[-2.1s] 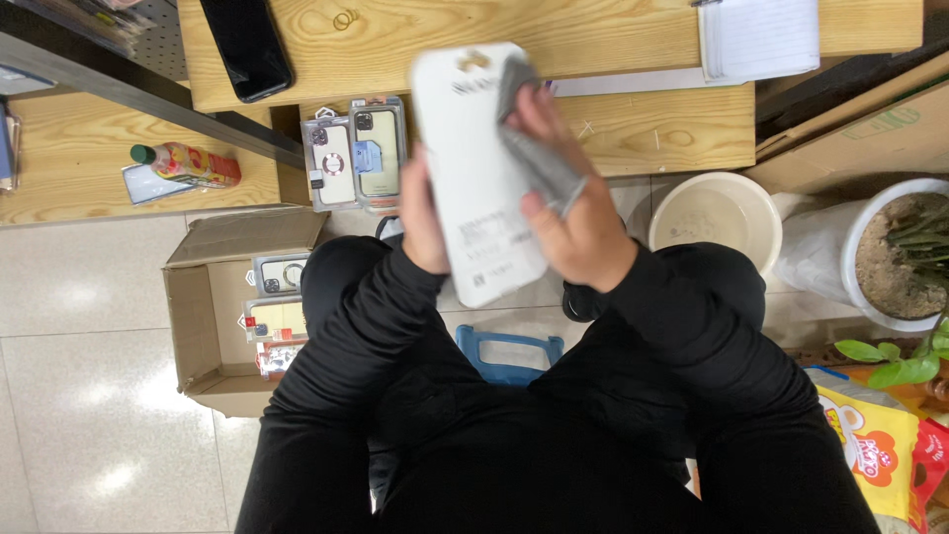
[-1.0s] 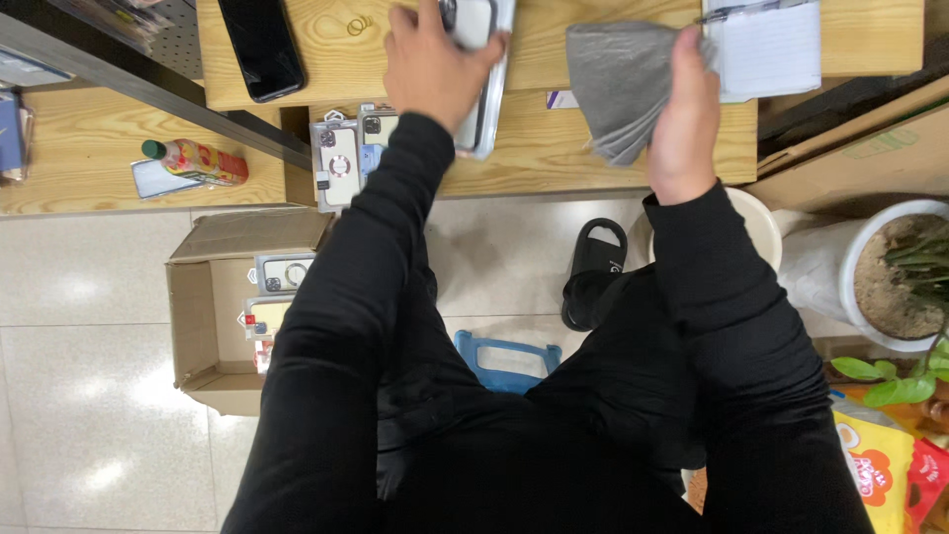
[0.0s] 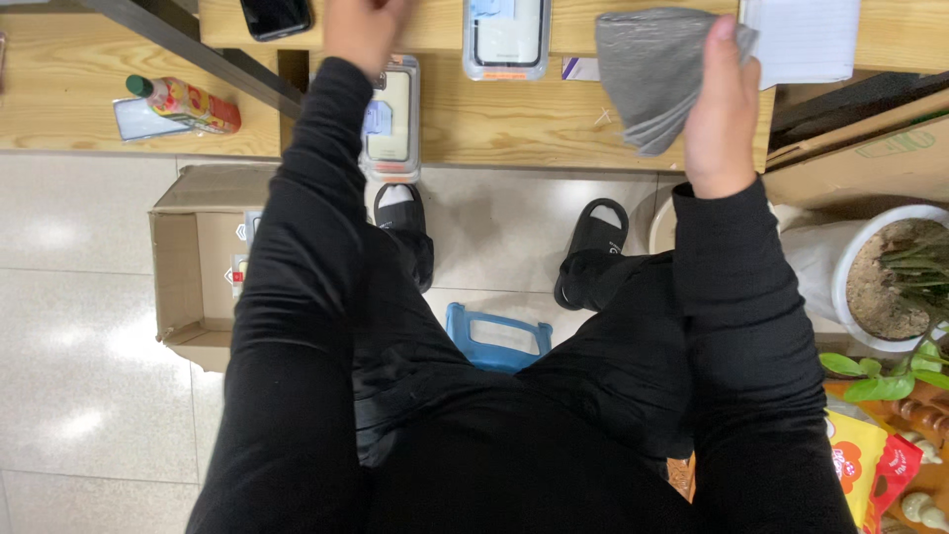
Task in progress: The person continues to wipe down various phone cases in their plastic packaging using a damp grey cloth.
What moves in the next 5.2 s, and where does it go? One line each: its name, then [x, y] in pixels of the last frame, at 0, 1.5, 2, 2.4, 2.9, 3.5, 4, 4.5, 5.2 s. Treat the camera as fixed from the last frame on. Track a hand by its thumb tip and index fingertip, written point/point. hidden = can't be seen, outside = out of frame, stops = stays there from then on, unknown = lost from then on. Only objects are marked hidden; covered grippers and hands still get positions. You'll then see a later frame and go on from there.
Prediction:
grey cloth: [655, 71] [680, 59] [620, 95] [642, 93] [656, 79] [558, 108] [547, 135] [548, 225] [539, 118]
packaged cream phone case with silver rim: [391, 116] [539, 205] [575, 20] [568, 79] [573, 99] [524, 120] [516, 120] [405, 54] [506, 145]
right hand: [731, 31]/[731, 30] [771, 35]/[742, 24] [691, 48]/[653, 42] [601, 66]/[613, 58] [614, 82]/[622, 60] [511, 203]/[543, 79] [488, 265]/[461, 174] [573, 255]/[541, 195] [525, 206]/[547, 94]

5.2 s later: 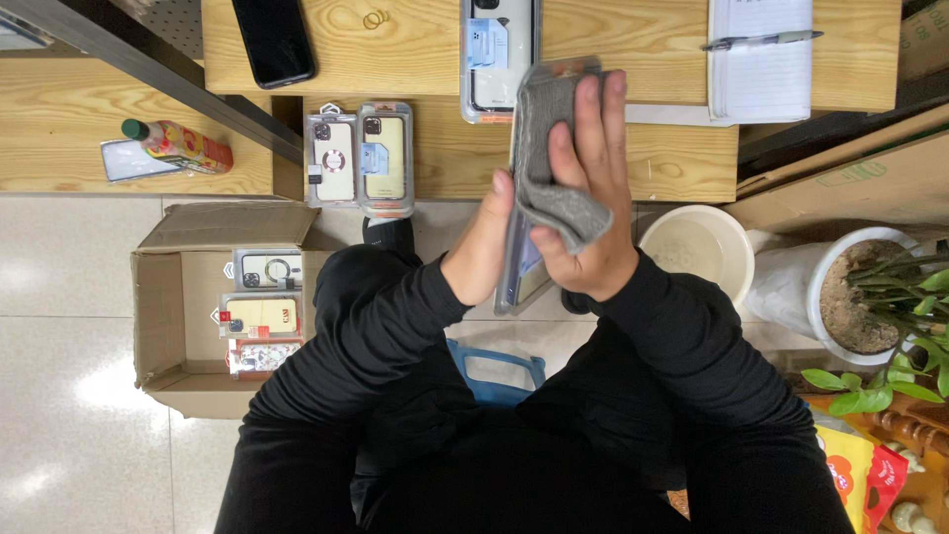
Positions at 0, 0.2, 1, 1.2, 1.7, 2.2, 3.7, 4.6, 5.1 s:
grey cloth: [552, 163] [537, 176] [528, 244] [595, 176] [612, 175] [550, 230] [662, 158] [542, 244] [527, 240]
packaged cream phone case with silver rim: [528, 190] [531, 194] [432, 111] [502, 141] [550, 174] [513, 169] [560, 182] [495, 156] [464, 130]
left hand: [502, 179]/[566, 146] [510, 196]/[543, 162] [396, 100]/[457, 72] [508, 147]/[493, 70] [564, 209]/[538, 123] [509, 170]/[506, 103] [585, 232]/[541, 131] [493, 142]/[478, 82] [460, 125]/[448, 68]
right hand: [538, 242]/[560, 143] [527, 275]/[517, 189] [547, 252]/[525, 211] [637, 196]/[616, 167] [586, 198]/[600, 152] [535, 243]/[532, 216] [610, 156]/[630, 133] [500, 255]/[512, 234] [493, 255]/[508, 231]

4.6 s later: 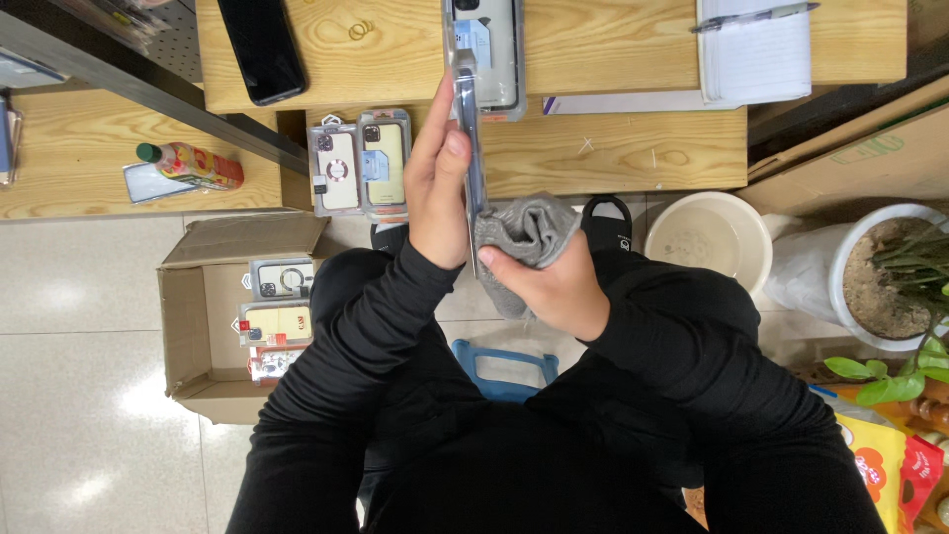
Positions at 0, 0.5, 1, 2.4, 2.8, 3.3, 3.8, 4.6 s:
grey cloth: [525, 240] [512, 237] [582, 182] [504, 247] [500, 256] [499, 251] [490, 280] [568, 178]
packaged cream phone case with silver rim: [469, 156] [437, 132] [520, 172] [451, 142] [444, 148] [436, 149] [456, 164] [412, 149]
left hand: [461, 142]/[449, 84] [427, 128]/[421, 72] [527, 201]/[507, 129] [416, 120]/[473, 140] [382, 110]/[480, 132] [369, 115]/[467, 124] [392, 131]/[493, 135] [336, 133]/[445, 103]
right hand: [484, 253]/[495, 232] [478, 254]/[492, 229] [541, 183]/[554, 191] [472, 256]/[483, 249] [483, 247]/[485, 247] [497, 249]/[484, 244] [482, 266]/[472, 263] [546, 189]/[557, 167]

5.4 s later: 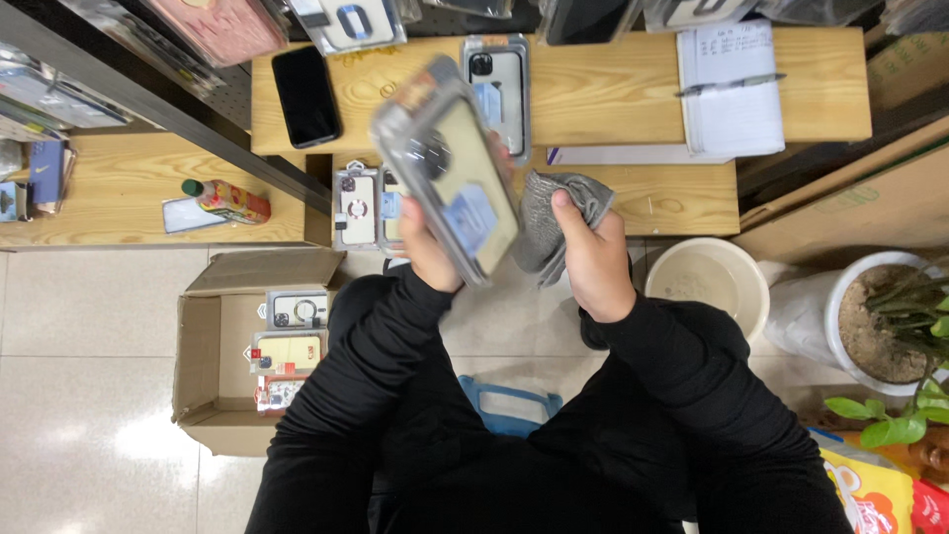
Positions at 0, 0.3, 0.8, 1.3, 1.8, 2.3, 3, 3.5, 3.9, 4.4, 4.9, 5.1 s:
grey cloth: [560, 215] [577, 213] [549, 204] [475, 221] [562, 170] [597, 170] [537, 165] [623, 164] [552, 221] [567, 210] [605, 189] [627, 179]
packaged cream phone case with silver rim: [449, 172] [435, 169] [432, 166] [474, 170] [526, 236] [493, 193] [511, 246] [506, 197] [420, 158] [465, 177] [528, 204] [549, 216]
left hand: [405, 202]/[470, 141] [371, 173]/[453, 127] [385, 161]/[463, 139] [432, 175]/[501, 163] [520, 224]/[558, 243] [455, 174]/[523, 176] [487, 195]/[537, 200] [465, 200]/[541, 177] [375, 184]/[452, 118] [437, 208]/[486, 156] [503, 234]/[537, 202] [535, 267]/[560, 225]
right hand: [567, 204]/[558, 214] [555, 224]/[560, 206] [568, 211]/[568, 201] [457, 335]/[449, 249] [542, 240]/[559, 156] [605, 212]/[580, 162] [502, 267]/[505, 202] [676, 167]/[645, 148] [598, 189]/[600, 235] [594, 193]/[557, 186] [643, 178]/[615, 159] [667, 169]/[637, 144]

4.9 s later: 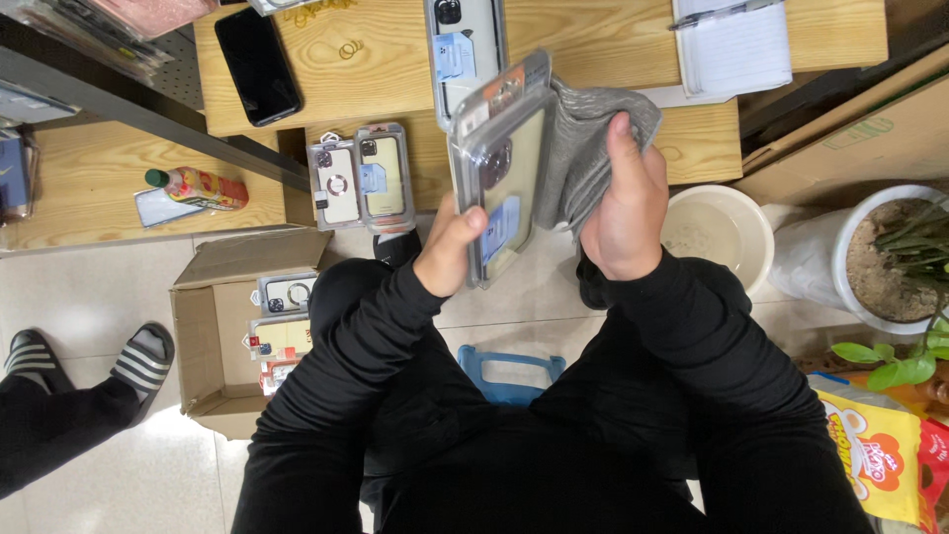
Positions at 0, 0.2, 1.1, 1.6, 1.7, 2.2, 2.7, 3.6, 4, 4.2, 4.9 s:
grey cloth: [586, 145] [609, 133] [555, 205] [529, 213] [528, 203] [544, 160] [594, 122] [498, 171] [548, 130] [574, 126] [579, 114]
packaged cream phone case with silver rim: [501, 171] [525, 182] [413, 147] [413, 146] [404, 140] [440, 156] [519, 197] [494, 178] [509, 196] [516, 193] [438, 149]
left hand: [475, 206]/[512, 166] [513, 240]/[539, 190] [337, 147]/[447, 101] [361, 149]/[434, 106] [356, 144]/[409, 94] [387, 186]/[455, 147] [489, 223]/[550, 197] [455, 175]/[515, 165] [483, 225]/[523, 183] [486, 233]/[528, 172] [412, 185]/[461, 139]
right hand: [627, 130]/[596, 110] [652, 117]/[618, 91] [568, 221]/[553, 201] [526, 238]/[524, 216] [526, 222]/[526, 210] [533, 176]/[525, 175] [594, 142]/[575, 120] [463, 323]/[461, 203] [511, 206]/[573, 115] [606, 149]/[563, 138] [625, 102]/[615, 88]

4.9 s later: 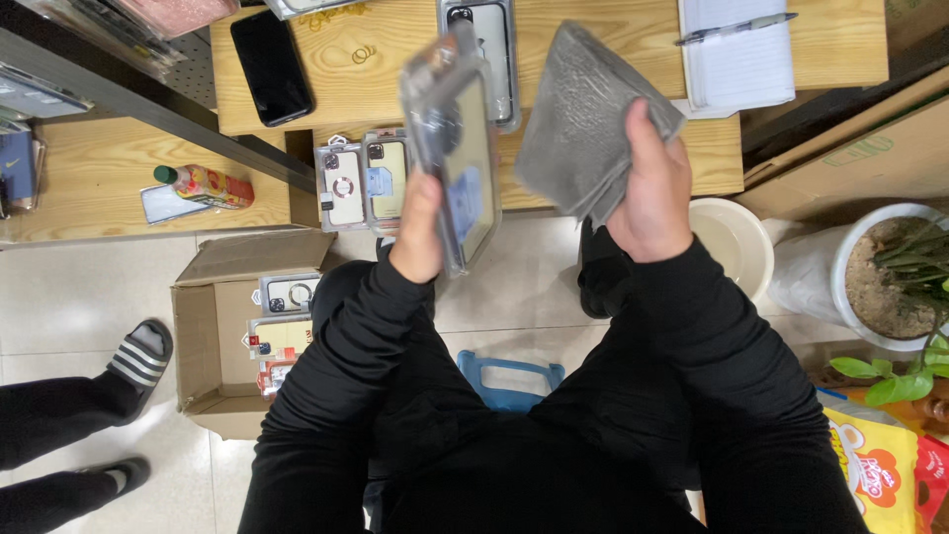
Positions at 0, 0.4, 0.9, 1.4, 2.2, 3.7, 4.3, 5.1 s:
grey cloth: [590, 122] [602, 190] [574, 208] [634, 189] [625, 175] [622, 188] [617, 197] [603, 181]
packaged cream phone case with silver rim: [451, 151] [527, 167] [529, 167] [553, 188] [548, 214] [547, 220] [545, 223] [550, 209]
left hand: [424, 185]/[473, 142] [522, 237]/[523, 131] [542, 251]/[525, 147] [558, 284]/[542, 167] [534, 299]/[552, 180] [534, 298]/[557, 190] [542, 272]/[564, 193] [526, 311]/[551, 185]
right hand: [636, 111]/[626, 97] [663, 214]/[662, 165] [560, 234]/[554, 200] [614, 179]/[602, 181] [613, 168]/[598, 159] [605, 184]/[596, 180] [601, 190]/[587, 180] [605, 152]/[589, 167]

